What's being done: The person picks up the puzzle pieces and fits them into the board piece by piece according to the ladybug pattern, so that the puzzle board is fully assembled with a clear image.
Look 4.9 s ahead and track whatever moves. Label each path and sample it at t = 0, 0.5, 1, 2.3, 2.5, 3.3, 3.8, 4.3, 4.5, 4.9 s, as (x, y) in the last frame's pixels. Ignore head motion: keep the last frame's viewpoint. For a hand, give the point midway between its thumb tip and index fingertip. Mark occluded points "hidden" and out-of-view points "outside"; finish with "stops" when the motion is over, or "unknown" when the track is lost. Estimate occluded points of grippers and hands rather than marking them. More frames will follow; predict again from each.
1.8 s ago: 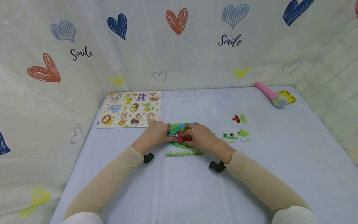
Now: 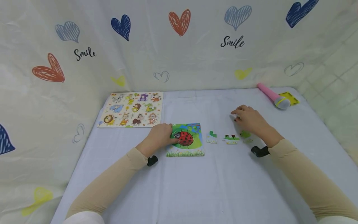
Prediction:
red and green puzzle piece: (235, 119) (241, 120) (239, 121) (210, 129) (206, 131) (195, 138) stops
left hand: (180, 138) (182, 136) (183, 144) (185, 149) (185, 150) (187, 148) (188, 149) (187, 149) (187, 148) (181, 145)
right hand: (239, 117) (246, 121) (246, 123) (217, 130) (212, 133) (200, 141) (201, 141) (207, 141) (216, 136) (220, 140)

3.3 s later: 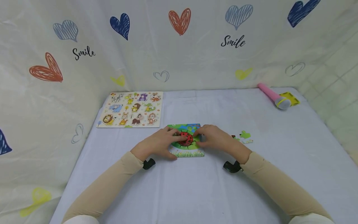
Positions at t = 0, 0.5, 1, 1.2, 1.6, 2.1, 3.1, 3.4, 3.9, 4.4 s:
dark green and white puzzle piece: (212, 138) (212, 138) (212, 138) (212, 138) (212, 137) (206, 136) (175, 146) (174, 147) stops
left hand: (187, 149) (187, 150) (187, 150) (186, 149) (181, 146) (177, 145) stops
right hand: (200, 141) (201, 142) (207, 141) (216, 136) (220, 140) (214, 140) (184, 148) (183, 148) (181, 150) (182, 153)

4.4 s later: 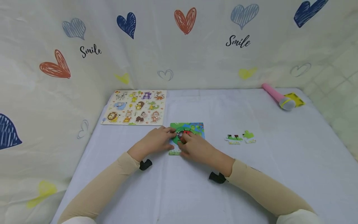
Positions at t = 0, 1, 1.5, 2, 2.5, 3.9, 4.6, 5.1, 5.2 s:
ladybug legs puzzle piece: (233, 139) (230, 138) (232, 142) (224, 139) (198, 144) (187, 147) stops
right hand: (185, 151) (232, 143) (238, 144) (230, 141) (209, 141) (196, 146) (195, 150) (205, 150) (209, 148)

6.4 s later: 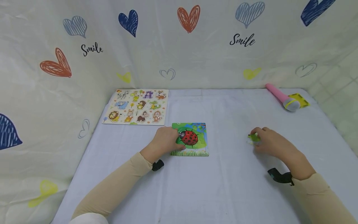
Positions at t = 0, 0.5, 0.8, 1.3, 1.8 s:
light green and white puzzle piece: (254, 139) (236, 140) (227, 140) (212, 145) (201, 147)
right hand: (259, 142) (244, 143) (235, 142) (221, 146) (210, 148)

